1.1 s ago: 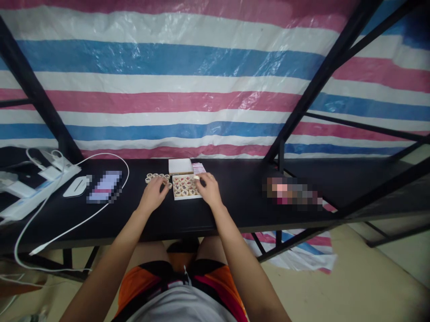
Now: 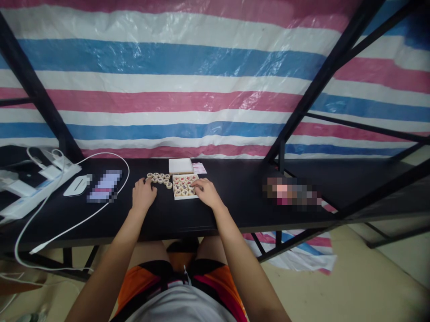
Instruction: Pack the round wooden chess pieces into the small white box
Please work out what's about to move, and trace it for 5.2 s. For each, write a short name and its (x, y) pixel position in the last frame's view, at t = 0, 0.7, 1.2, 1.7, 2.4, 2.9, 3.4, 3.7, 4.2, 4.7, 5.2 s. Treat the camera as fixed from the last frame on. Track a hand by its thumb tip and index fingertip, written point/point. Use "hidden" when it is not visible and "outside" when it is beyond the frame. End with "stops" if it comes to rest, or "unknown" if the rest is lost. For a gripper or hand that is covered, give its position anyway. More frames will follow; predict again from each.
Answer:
round wooden chess piece: (145, 180) (149, 181) (175, 187) (193, 181) (197, 182) hidden hidden hidden hidden hidden hidden
round wooden chess piece: (155, 180) (155, 180) (155, 180) (155, 180) (155, 180) (155, 182) (168, 183) (174, 183) (176, 186) hidden hidden
left hand: (153, 186)/(151, 178) (152, 186)/(151, 185) (177, 191)/(177, 185) (171, 185)/(171, 174) (153, 185)/(152, 181) (156, 186)/(157, 183) (170, 185)/(171, 184) (175, 183)/(177, 183) (177, 186)/(179, 185) (167, 188)/(170, 186) (168, 188)/(168, 188)
right hand: (197, 188)/(190, 187) (196, 188)/(191, 187) (187, 189)/(185, 188) (192, 182)/(192, 179) (198, 181)/(197, 185) stops

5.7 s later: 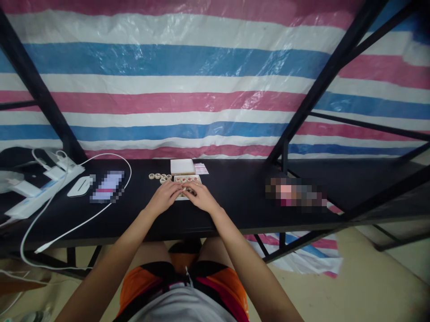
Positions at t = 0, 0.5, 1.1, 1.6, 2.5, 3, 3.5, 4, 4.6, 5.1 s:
round wooden chess piece: (183, 188) (200, 181) (199, 182) hidden hidden hidden hidden hidden hidden hidden
round wooden chess piece: hidden hidden (168, 182) (168, 183) (180, 187) (195, 182) (196, 182) hidden hidden hidden
left hand: (182, 191)/(185, 189) (168, 189)/(171, 181) (171, 189)/(171, 187) (169, 189)/(170, 191) (179, 192)/(183, 190) (168, 188)/(170, 183) (168, 190)/(170, 187) (166, 189)/(169, 182) stops
right hand: (184, 191)/(180, 187) (200, 183)/(199, 182) (200, 183)/(197, 183) (201, 183)/(198, 184) (184, 192)/(177, 187) (195, 184)/(192, 180) (197, 184)/(192, 180) (194, 185)/(190, 182) (193, 185)/(190, 185) (190, 185)/(190, 187)

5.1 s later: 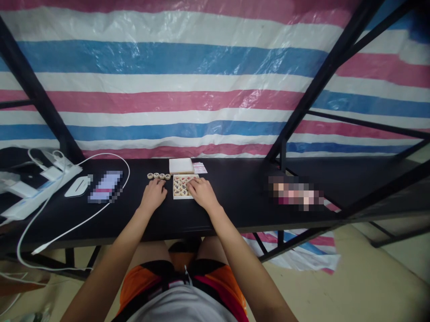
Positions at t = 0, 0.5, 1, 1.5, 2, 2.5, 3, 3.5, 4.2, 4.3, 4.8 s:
round wooden chess piece: hidden (163, 182) (166, 182) (181, 181) (182, 181) (182, 182) hidden hidden hidden hidden hidden
round wooden chess piece: (150, 175) (150, 175) (150, 175) (150, 175) (150, 175) (150, 175) (150, 175) (150, 175) (150, 175) (151, 174) (177, 179)
left hand: (164, 188)/(165, 182) (163, 188)/(166, 184) (167, 185)/(169, 181) (183, 183)/(185, 183) (183, 182)/(185, 182) (184, 183)/(185, 184) (185, 183)/(187, 182) (184, 181)/(185, 183) (154, 178)/(155, 177) (154, 176)/(156, 175) (179, 179)/(180, 180)
right hand: (189, 184)/(188, 186) (189, 184)/(188, 185) (189, 184)/(187, 184) (197, 178)/(193, 178) (197, 177)/(194, 179) (199, 177)/(195, 179) (201, 175)/(197, 176) (202, 173)/(199, 173) (199, 177)/(197, 178) stops

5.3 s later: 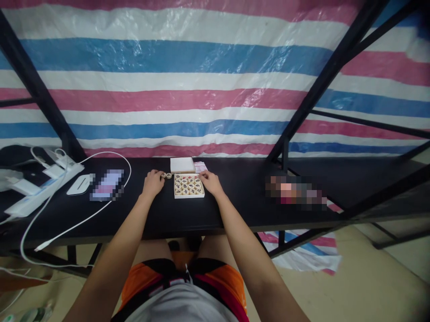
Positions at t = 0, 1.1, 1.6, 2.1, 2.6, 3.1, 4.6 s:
round wooden chess piece: (161, 174) (182, 176) (184, 178) hidden hidden hidden hidden
round wooden chess piece: (163, 175) (163, 175) (163, 175) (164, 174) (163, 176) (178, 176) hidden
left hand: (163, 177)/(165, 173) (184, 176)/(186, 177) (185, 179)/(186, 179) (168, 173)/(171, 171) (166, 178)/(164, 177) (182, 179)/(180, 175) (171, 175)/(173, 173)
right hand: (200, 176)/(198, 177) (200, 176)/(198, 176) (199, 176)/(197, 176) (199, 176)/(197, 176) (199, 176)/(197, 176) (196, 173)/(195, 167) (203, 173)/(199, 170)

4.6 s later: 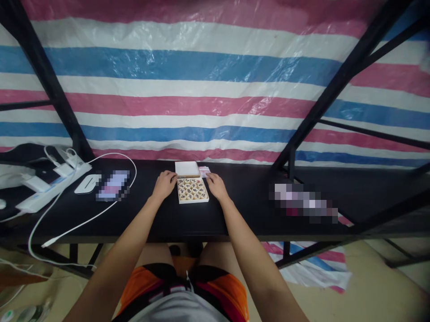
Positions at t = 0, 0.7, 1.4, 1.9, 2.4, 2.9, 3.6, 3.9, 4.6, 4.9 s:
folded pink and white paper sheet: (204, 170) (204, 170) (204, 170) (204, 170) (204, 170) (210, 177) (192, 185) (190, 187) stops
round wooden chess piece: hidden (173, 182) (190, 181) hidden hidden hidden hidden hidden hidden hidden
left hand: (176, 178)/(178, 176) (174, 184)/(174, 183) (191, 182)/(190, 181) (181, 180)/(183, 180) (181, 181)/(183, 181) (180, 180)/(182, 179) (177, 178)/(178, 177) (183, 181)/(184, 177) (179, 176)/(180, 173) (175, 177)/(175, 178)
right hand: (208, 177)/(204, 174) (205, 178)/(202, 177) (193, 184)/(191, 180) (203, 181)/(201, 179) (206, 181)/(205, 175) (211, 180)/(212, 180) (198, 180)/(195, 181) (198, 184)/(193, 182) (206, 178)/(202, 176) (206, 178)/(203, 178)

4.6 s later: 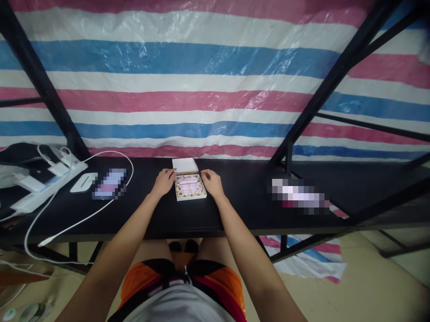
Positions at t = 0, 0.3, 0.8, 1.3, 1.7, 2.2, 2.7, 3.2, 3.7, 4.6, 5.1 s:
small white box with printed lid: (190, 186) (189, 186) (190, 187) (190, 187) (191, 187) (190, 188) (189, 184) (188, 176) (188, 177) (186, 177) (185, 168)
left hand: (176, 173)/(177, 171) (171, 174)/(172, 175) (168, 176)/(169, 168) (175, 177)/(174, 163) (172, 179)/(178, 181) (183, 190)/(179, 175) (183, 181)/(175, 184) (183, 179)/(179, 172) (175, 178)/(177, 172) (174, 178)/(177, 171) (185, 179)/(181, 169)
right hand: (203, 175)/(199, 173) (203, 175)/(200, 175) (203, 175)/(199, 176) (204, 169)/(199, 168) (201, 171)/(198, 174) (197, 180)/(198, 181) (194, 180)/(198, 182) (193, 178)/(197, 170) (199, 179)/(193, 171) (197, 178)/(192, 171) (195, 173)/(196, 166)

